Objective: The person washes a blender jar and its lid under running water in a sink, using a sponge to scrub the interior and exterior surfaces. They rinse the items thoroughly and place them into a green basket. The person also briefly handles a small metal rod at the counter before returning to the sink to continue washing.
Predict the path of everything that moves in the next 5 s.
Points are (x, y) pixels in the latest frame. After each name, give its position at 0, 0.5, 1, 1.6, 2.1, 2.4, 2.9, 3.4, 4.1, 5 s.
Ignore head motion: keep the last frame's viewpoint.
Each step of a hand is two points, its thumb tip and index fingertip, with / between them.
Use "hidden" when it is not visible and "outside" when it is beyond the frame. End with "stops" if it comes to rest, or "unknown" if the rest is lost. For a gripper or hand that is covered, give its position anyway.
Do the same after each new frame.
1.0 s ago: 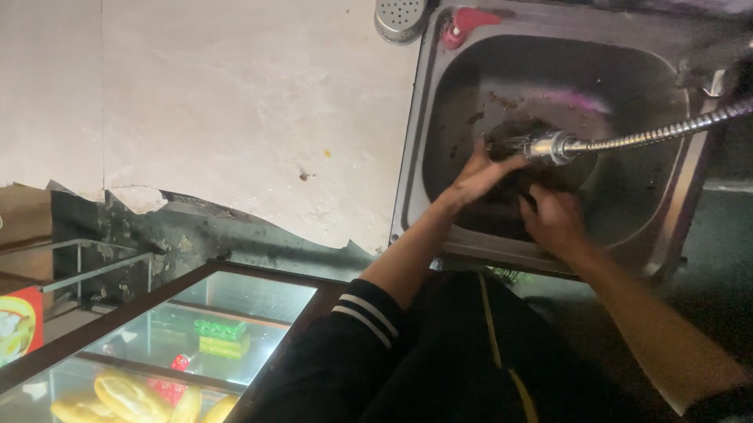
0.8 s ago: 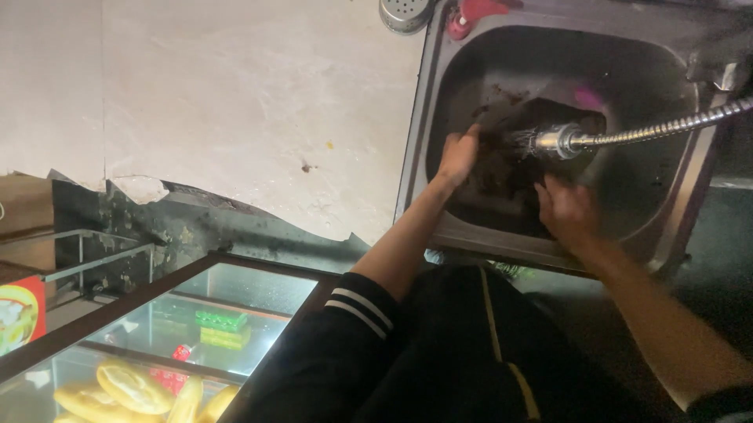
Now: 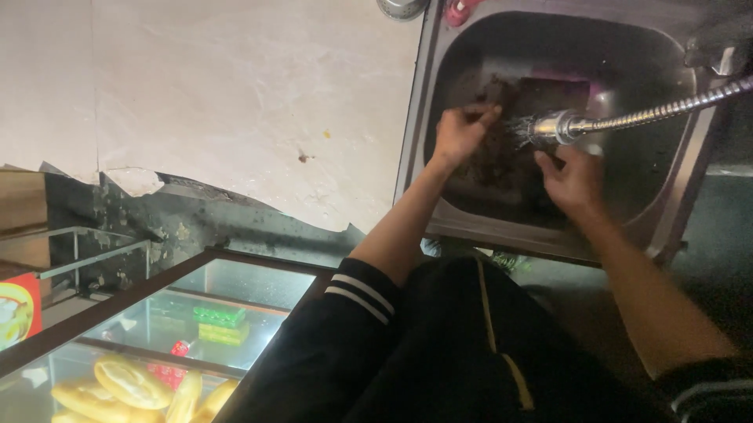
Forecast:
dark translucent blender jar with orange hub: (535, 127) (510, 124) (520, 109) (517, 101) (517, 97) (524, 102) (520, 112) (538, 137) (530, 114) (514, 118)
left hand: (497, 111)/(493, 118) (525, 95)/(499, 110) (508, 97)/(493, 114) (503, 97)/(503, 107) (501, 111)/(496, 114) (499, 118)/(471, 93) (502, 109)/(490, 109) (517, 135)/(500, 125) (516, 100)/(473, 82) (504, 101)/(477, 120)
right hand: (538, 155)/(549, 160) (522, 135)/(530, 129) (523, 146)/(531, 165) (505, 123)/(514, 144) (545, 145)/(541, 155) (548, 147)/(551, 152) (520, 159)/(515, 147) (541, 143)/(576, 101) (542, 149)/(527, 132) (562, 146)/(561, 99)

